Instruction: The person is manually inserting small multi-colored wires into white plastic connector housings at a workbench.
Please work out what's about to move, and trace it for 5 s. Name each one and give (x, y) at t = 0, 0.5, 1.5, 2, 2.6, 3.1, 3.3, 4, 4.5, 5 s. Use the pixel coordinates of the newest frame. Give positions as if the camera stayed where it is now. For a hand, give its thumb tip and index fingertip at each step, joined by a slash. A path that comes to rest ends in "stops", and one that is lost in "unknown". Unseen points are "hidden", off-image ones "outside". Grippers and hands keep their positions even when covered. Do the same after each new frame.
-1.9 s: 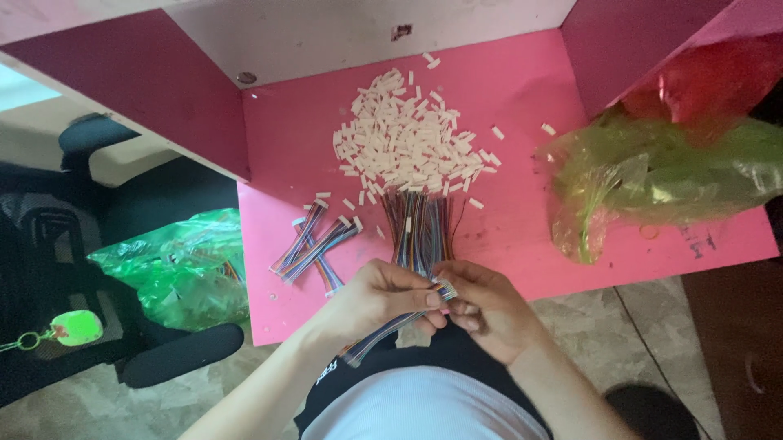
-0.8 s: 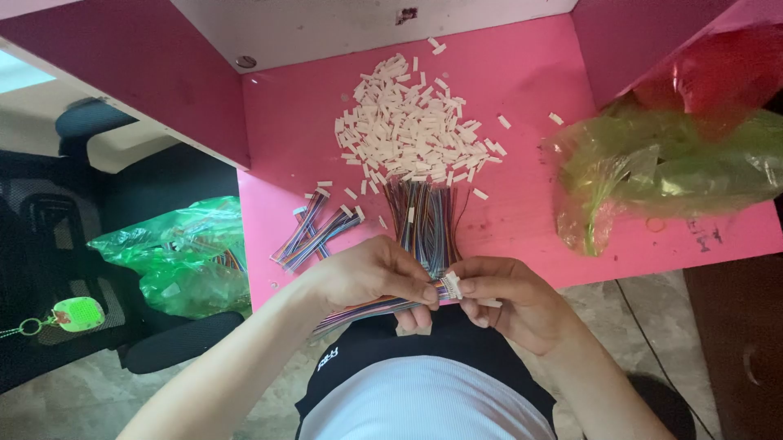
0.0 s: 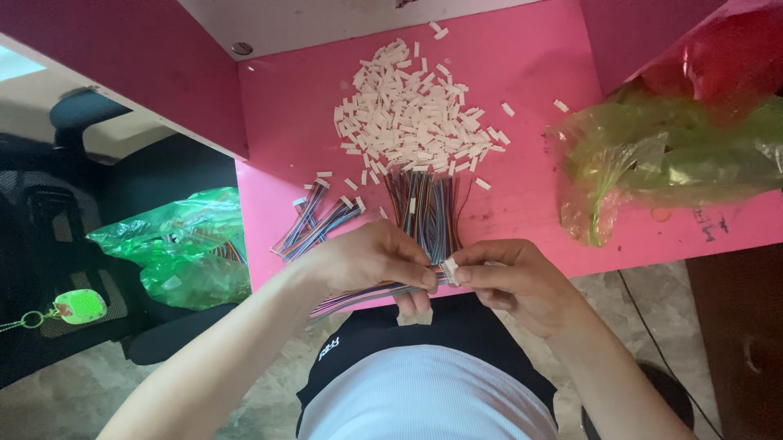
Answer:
multicolored wire bundle: (374, 293) (376, 292) (402, 265) (334, 239) (325, 242) stops
multicolored wire bundle: hidden hidden hidden hidden (426, 225) (422, 211) (416, 231) (409, 301) (406, 299) (403, 303)
white connector housing: (450, 270) (448, 264) (442, 259) (367, 213) (352, 209) stops
handful of white connector housings: (493, 281) (493, 267) (484, 264) (473, 273) (464, 281) (469, 282) (471, 282) hidden hidden hidden
left hand: (431, 281)/(429, 293) (433, 281)/(427, 291) (429, 272)/(421, 278) (369, 229)/(374, 226) (416, 251)/(408, 250) (432, 248)/(446, 252) (410, 199)/(427, 204) (456, 258)/(459, 261) (444, 255)/(455, 265) (437, 260)/(446, 267)
right hand: (466, 274)/(455, 267) (453, 277)/(447, 268) (454, 268)/(447, 256) (468, 247)/(458, 249) (451, 253)/(441, 259) (438, 264)/(437, 275) (439, 284)/(442, 298) (467, 234)/(457, 242) (461, 237)/(446, 242) (454, 239)/(437, 253)

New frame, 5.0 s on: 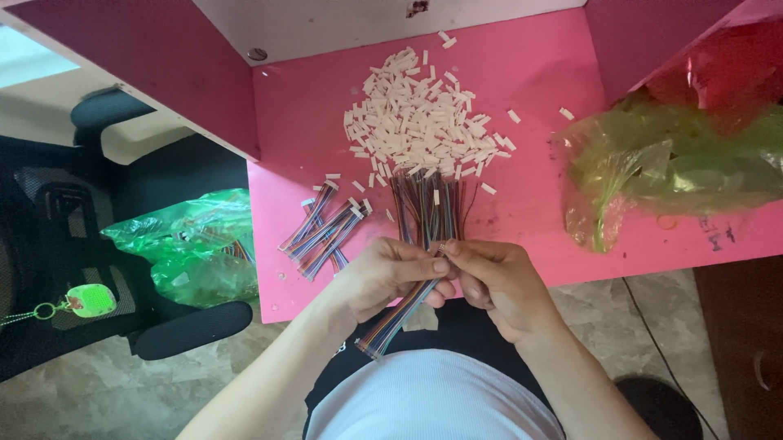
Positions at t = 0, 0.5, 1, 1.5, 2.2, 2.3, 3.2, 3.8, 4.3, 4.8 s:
multicolored wire bundle: (405, 307) (400, 291) (405, 305) (409, 318) (394, 298) (390, 294) (360, 259) (358, 258) (369, 248) (309, 222)
white connector housing: hidden hidden hidden hidden (458, 283) (455, 279) (430, 239) (418, 230) (420, 228) (350, 198)
handful of white connector housings: hidden (490, 274) (475, 267) hidden hidden hidden hidden hidden hidden hidden
left hand: (439, 265)/(448, 272) (436, 258)/(445, 262) (444, 279)/(453, 286) (448, 299)/(458, 306) (446, 295)/(450, 304) (440, 293)/(445, 302) (423, 264)/(423, 273) (424, 251)/(420, 264) (420, 251)/(419, 265) (358, 217)/(357, 216)
right hand: (456, 245)/(440, 259) (486, 251)/(461, 249) (471, 272)/(450, 250) (455, 273)/(446, 273) (458, 277)/(438, 266) (462, 277)/(445, 271) (451, 249)/(440, 250) (436, 251)/(430, 244) (440, 249)/(435, 242) (484, 222)/(480, 219)

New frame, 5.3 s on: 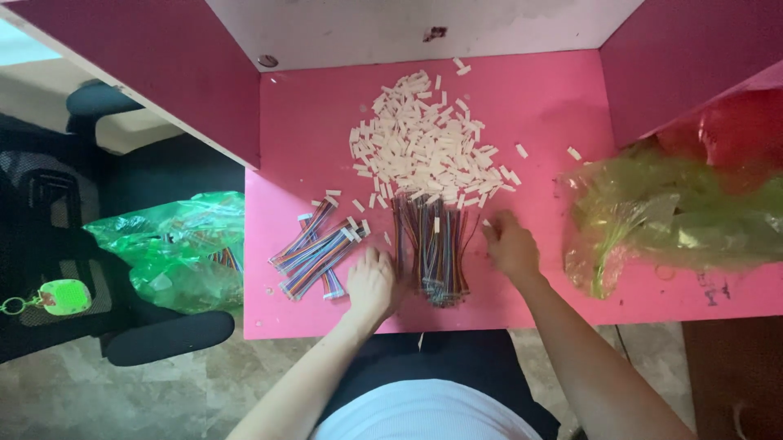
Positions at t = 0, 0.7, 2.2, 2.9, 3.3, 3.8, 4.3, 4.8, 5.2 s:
multicolored wire bundle: (399, 242) (419, 225) (418, 320) (414, 322) (408, 320) (400, 303) (403, 322) (391, 316) (383, 310)
handful of white connector housings: hidden hidden hidden hidden hidden (481, 294) (487, 317) (497, 314) (502, 316)
left hand: (406, 276)/(384, 262) (426, 277)/(428, 274) (451, 286)/(460, 285) (449, 282)/(457, 288) (447, 280)/(456, 284) (436, 265)/(447, 273) (446, 300)/(458, 303) (441, 301)/(444, 310) (438, 304)/(438, 310)
right hand: (485, 226)/(497, 217) (448, 275)/(437, 288) (474, 249)/(481, 281) (467, 247)/(456, 271) (471, 246)/(461, 277) (485, 259)/(451, 255) (474, 294)/(449, 285) (476, 289)/(460, 285) (471, 294)/(457, 288)

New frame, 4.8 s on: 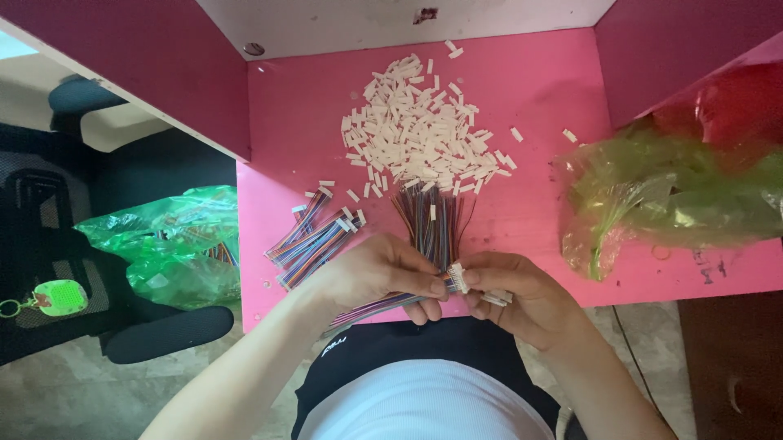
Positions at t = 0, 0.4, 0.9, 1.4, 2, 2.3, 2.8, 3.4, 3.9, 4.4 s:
multicolored wire bundle: (389, 303) (382, 298) (380, 301) (383, 302) (386, 304) (389, 308) (405, 293) (412, 267) (377, 260) (324, 253)
white connector housing: (460, 277) (455, 279) (455, 286) (454, 279) (452, 274) (457, 274) (449, 270) (452, 263) (424, 243) (356, 220)
handful of white connector housings: (495, 298) (501, 300) (499, 293) (497, 291) (497, 274) (500, 275) (489, 273) (490, 267) (483, 256) hidden
left hand: (440, 287)/(443, 296) (437, 290)/(437, 296) (435, 294)/(433, 305) (439, 291)/(440, 297) (441, 290)/(437, 297) (438, 282)/(442, 292) (437, 273)/(438, 288) (435, 274)/(432, 289) (404, 253)/(409, 258) (443, 278)/(415, 265)
right hand: (474, 274)/(458, 271) (469, 279)/(455, 274) (467, 287)/(455, 279) (467, 279)/(454, 274) (457, 279)/(451, 275) (461, 278)/(455, 271) (452, 277)/(449, 270) (455, 272)/(450, 265) (457, 253)/(452, 253) (454, 271)/(455, 275)

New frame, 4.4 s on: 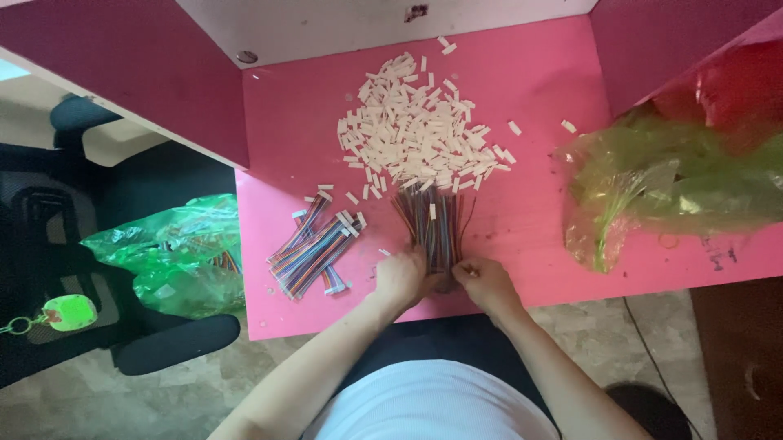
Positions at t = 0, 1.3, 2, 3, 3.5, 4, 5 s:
multicolored wire bundle: (422, 238) (435, 227) (432, 297) (424, 296) (419, 297) (414, 306) (398, 296)
white connector housing: hidden hidden hidden hidden hidden (479, 253) (472, 279)
left hand: (444, 274)/(415, 262) (437, 200)/(450, 204) (466, 257)/(473, 261) (458, 249)/(470, 257) (460, 252)/(471, 262) (462, 279)/(469, 289) (453, 286)/(453, 299)
right hand: (455, 267)/(456, 271) (454, 288)/(444, 294) (488, 229)/(480, 251) (486, 229)/(463, 242) (488, 238)/(457, 243) (491, 261)/(473, 243) (492, 275)/(469, 264)

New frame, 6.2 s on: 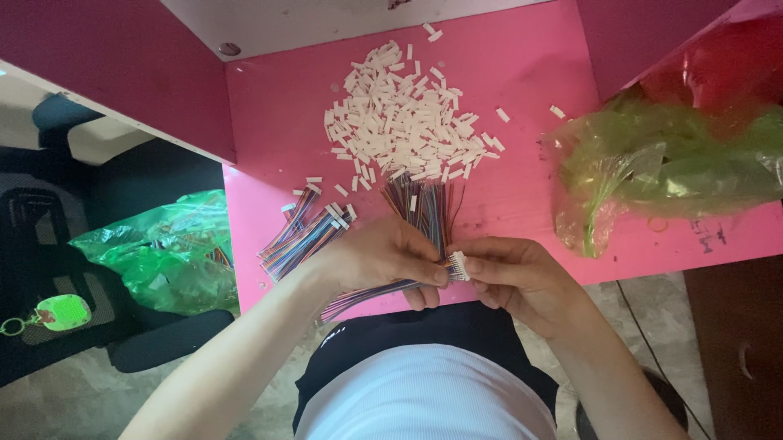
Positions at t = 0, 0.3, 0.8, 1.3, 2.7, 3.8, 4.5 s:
multicolored wire bundle: (387, 288) (385, 290) (387, 290) (395, 283) (416, 256) (309, 250) (309, 250)
multicolored wire bundle: hidden hidden hidden hidden hidden (446, 224) (427, 232)
white connector housing: (461, 265) (459, 267) (453, 253) (453, 261) (455, 244) (337, 214) hidden
left hand: (445, 277)/(439, 288) (445, 279)/(439, 289) (444, 275)/(441, 282) (437, 269)/(432, 283) (441, 260)/(433, 263) (436, 242)/(453, 243) (419, 177)/(437, 178)
right hand: (476, 263)/(461, 254) (471, 266)/(461, 258) (458, 265)/(451, 255) (459, 265)/(453, 255) (458, 253)/(453, 245) (459, 257)/(460, 275) (445, 282)/(437, 289)

